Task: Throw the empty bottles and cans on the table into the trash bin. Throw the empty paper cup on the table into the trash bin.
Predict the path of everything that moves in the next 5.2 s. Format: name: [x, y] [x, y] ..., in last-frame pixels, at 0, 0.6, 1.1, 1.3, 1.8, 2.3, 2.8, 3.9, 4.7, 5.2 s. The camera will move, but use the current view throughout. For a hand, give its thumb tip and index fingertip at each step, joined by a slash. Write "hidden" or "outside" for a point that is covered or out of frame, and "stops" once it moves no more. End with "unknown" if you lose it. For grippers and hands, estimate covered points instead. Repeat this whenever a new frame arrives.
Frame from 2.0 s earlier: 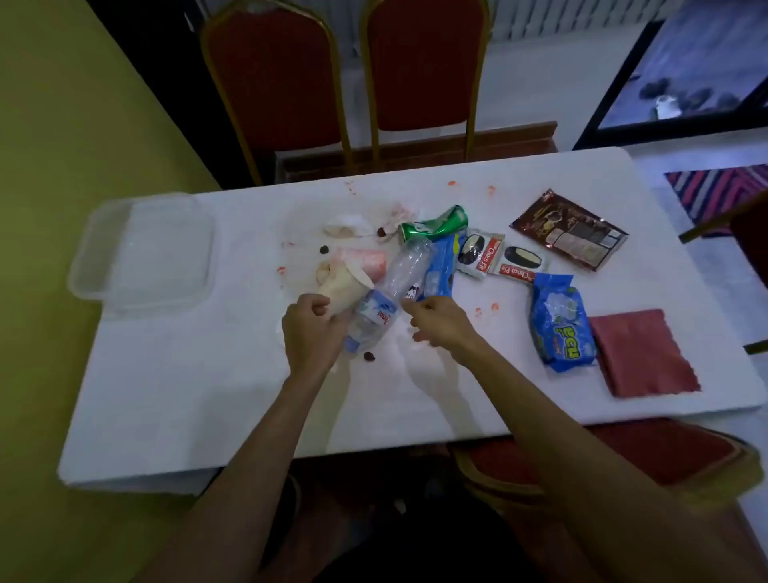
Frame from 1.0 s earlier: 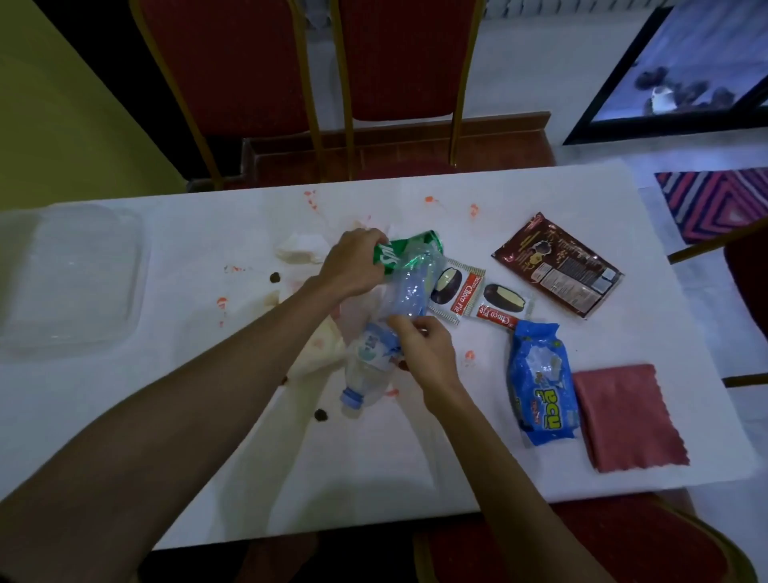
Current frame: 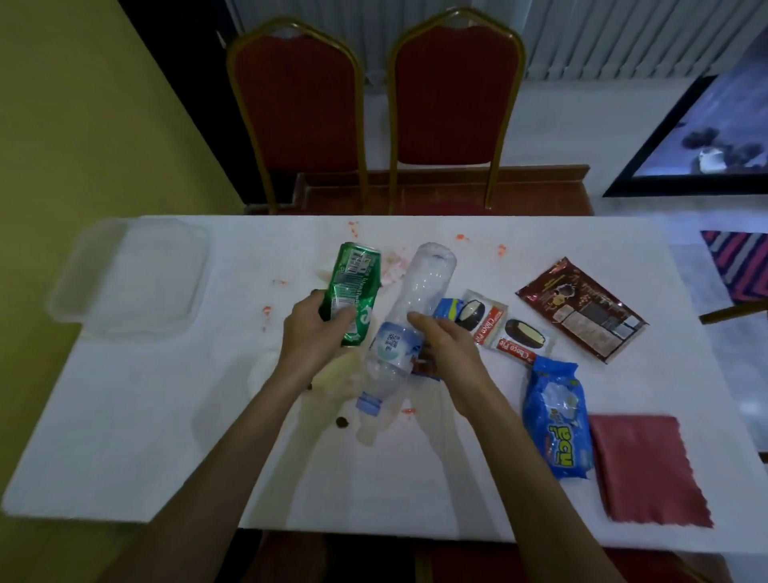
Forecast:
clear plastic bottle with blue label: [406, 327] [105, 476] outside outside [183, 574] [186, 559] hidden hidden hidden hidden
crushed green soda can: [354, 290] [62, 484] outside outside outside [190, 580] hidden hidden hidden hidden
white paper cup: [336, 370] [336, 370] [336, 370] [336, 370] [336, 370] [336, 370] [336, 370] [336, 370] [338, 372] [311, 361]
left hand: [350, 308]/[351, 301] [73, 507]/[75, 494] outside outside outside outside outside [316, 413]/[325, 386] [335, 392]/[313, 370] [307, 392]/[289, 369]
right hand: [408, 314]/[410, 325] [97, 460]/[122, 474] outside outside [156, 572]/[189, 563] [190, 557]/[197, 564] outside/[115, 577] [382, 392]/[375, 394] [334, 330]/[348, 305] [341, 345]/[354, 319]

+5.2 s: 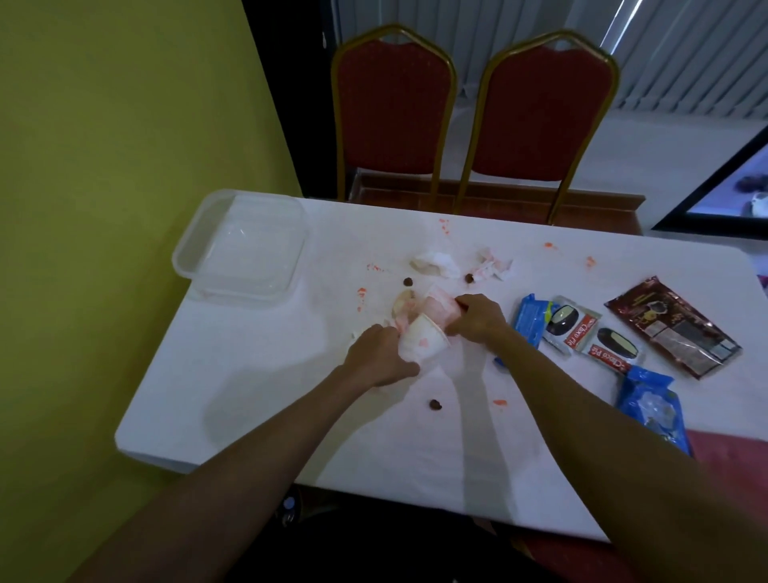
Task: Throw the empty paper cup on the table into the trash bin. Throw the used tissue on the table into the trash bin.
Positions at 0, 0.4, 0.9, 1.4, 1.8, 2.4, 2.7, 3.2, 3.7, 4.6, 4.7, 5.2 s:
white paper cup: [421, 340] [397, 325] [383, 345] [240, 474] outside [235, 574] [244, 547] hidden hidden hidden hidden hidden
pink paper cup: [442, 309] [466, 319] [433, 361] [277, 466] [194, 572] [244, 545] [247, 525] [200, 562] hidden hidden hidden hidden
left hand: [419, 368]/[396, 346] [404, 348]/[389, 347] [400, 374]/[372, 352] [263, 489]/[232, 480] outside [239, 570]/[233, 582] [247, 543]/[240, 561] [212, 569]/[218, 564] [223, 540]/[229, 520] [402, 391]/[402, 385] [403, 383]/[405, 377] [386, 364]/[366, 330]
right hand: [444, 330]/[453, 308] [470, 309]/[484, 330] [425, 364]/[430, 368] [277, 471]/[295, 456] outside/[220, 544] [242, 558]/[261, 523] [255, 528]/[266, 513] [232, 534]/[236, 550] [254, 528]/[260, 518] [437, 391]/[439, 386] [442, 386]/[445, 383] [422, 354]/[427, 333]

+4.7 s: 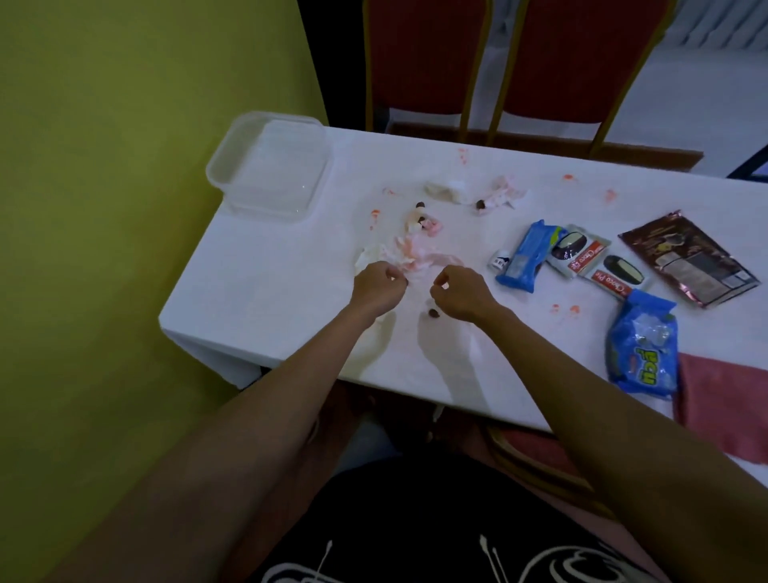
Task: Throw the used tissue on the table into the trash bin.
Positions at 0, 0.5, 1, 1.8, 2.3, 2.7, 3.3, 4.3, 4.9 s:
large pink-stained tissue: [391, 256] [395, 259] [397, 262] [407, 239] [408, 260] [402, 270] [392, 279] [367, 276] [355, 290]
cream tissue with pink stains: [421, 222] [421, 222] [421, 222] [421, 222] [421, 222] [421, 222] [422, 228] [408, 238] [405, 246]
left hand: [399, 279]/[403, 276] [390, 271]/[374, 241] [383, 247]/[379, 250] [397, 197]/[394, 210] [407, 244]/[414, 227] [409, 253]/[411, 239] [393, 264]/[399, 261] [369, 242]/[358, 244] [350, 250]/[356, 253]
right hand: [437, 288]/[441, 289] [423, 265]/[432, 248] [418, 254]/[420, 255] [435, 218]/[441, 217] [412, 242]/[422, 248] [407, 255]/[408, 257] [424, 221]/[424, 214] [423, 235]/[428, 238] [402, 271]/[416, 259]

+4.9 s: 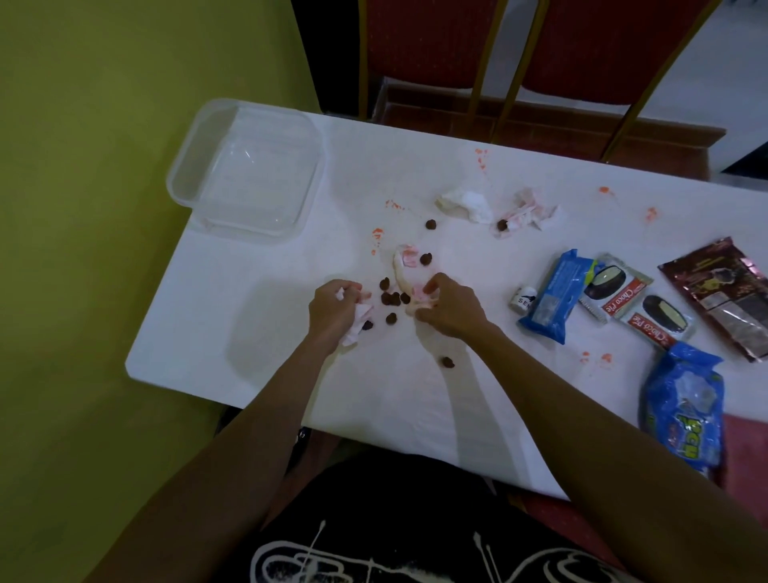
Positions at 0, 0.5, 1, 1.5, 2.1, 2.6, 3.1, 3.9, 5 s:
large pink-stained tissue: [355, 319] [364, 317] [360, 318] [372, 305] [374, 293] [339, 300] [337, 286] [366, 276] [442, 233]
cream tissue with pink stains: [413, 273] [417, 262] [417, 269] [416, 274] [434, 261] [433, 262] [391, 300] [431, 293] [456, 231]
left hand: [351, 288]/[358, 289] [380, 281]/[364, 296] [372, 311]/[363, 301] [388, 288]/[386, 280] [387, 272]/[385, 282] [348, 274]/[347, 287] [361, 252]/[355, 265] [385, 251]/[380, 257] [435, 226]/[455, 210]
right hand: [413, 312]/[428, 293] [431, 276]/[446, 286] [430, 285]/[440, 273] [423, 298]/[437, 287] [445, 264]/[452, 277] [422, 259]/[430, 261] [385, 293]/[390, 298] [425, 286]/[434, 295] [490, 223]/[489, 203]

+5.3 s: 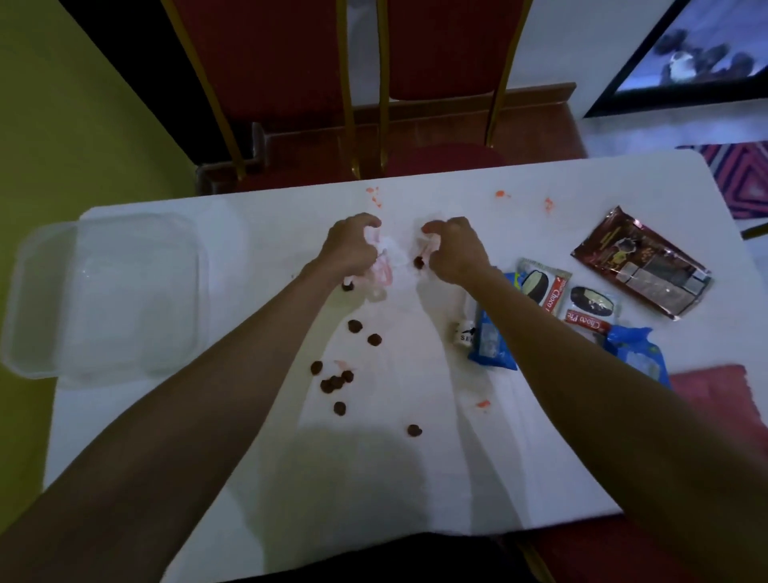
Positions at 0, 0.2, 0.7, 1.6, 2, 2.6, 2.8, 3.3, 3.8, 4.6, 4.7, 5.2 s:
large pink-stained tissue: [377, 273] [373, 286] [393, 267] [386, 336] [404, 359] [464, 406] [449, 428] [325, 532] outside outside outside [241, 562]
crumpled white tissue: [382, 244] [390, 252] [397, 230] hidden hidden hidden hidden hidden hidden hidden hidden hidden
small crumpled pink-stained tissue: [431, 244] [430, 252] [432, 274] [427, 306] [424, 320] [476, 367] [460, 390] hidden hidden hidden hidden hidden
left hand: [368, 249]/[376, 222] [371, 262]/[384, 241] [391, 233]/[391, 224] [390, 330]/[385, 313] [415, 347]/[412, 331] [479, 409]/[478, 379] [457, 437]/[459, 412] [312, 554]/[308, 524] outside outside outside [227, 577]/[222, 575]
right hand: [432, 259]/[427, 231] [443, 266]/[435, 250] [449, 270]/[458, 275] [461, 331]/[459, 314] [444, 342]/[444, 343] [486, 404]/[478, 402] [465, 436]/[470, 421] [330, 547]/[336, 536] outside outside outside [246, 553]/[242, 551]

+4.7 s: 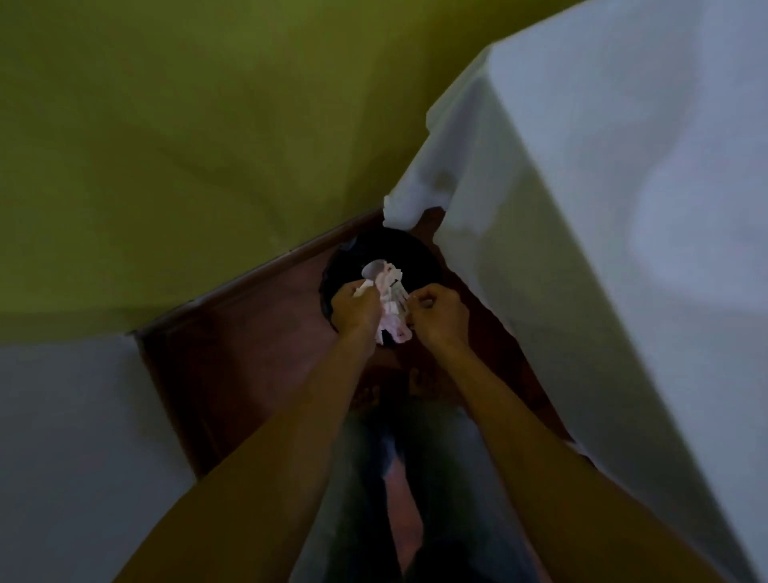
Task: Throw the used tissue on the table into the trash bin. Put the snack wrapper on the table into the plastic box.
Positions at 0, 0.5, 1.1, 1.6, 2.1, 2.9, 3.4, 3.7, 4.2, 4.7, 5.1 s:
large pink-stained tissue: [389, 303] [375, 287] [380, 290] stops
left hand: [368, 291]/[377, 289] [369, 281]/[362, 274] [415, 323]/[423, 301] outside outside outside outside outside outside outside outside
right hand: [415, 302]/[410, 304] [401, 293]/[396, 287] [451, 322]/[444, 307] outside outside outside outside outside outside outside outside

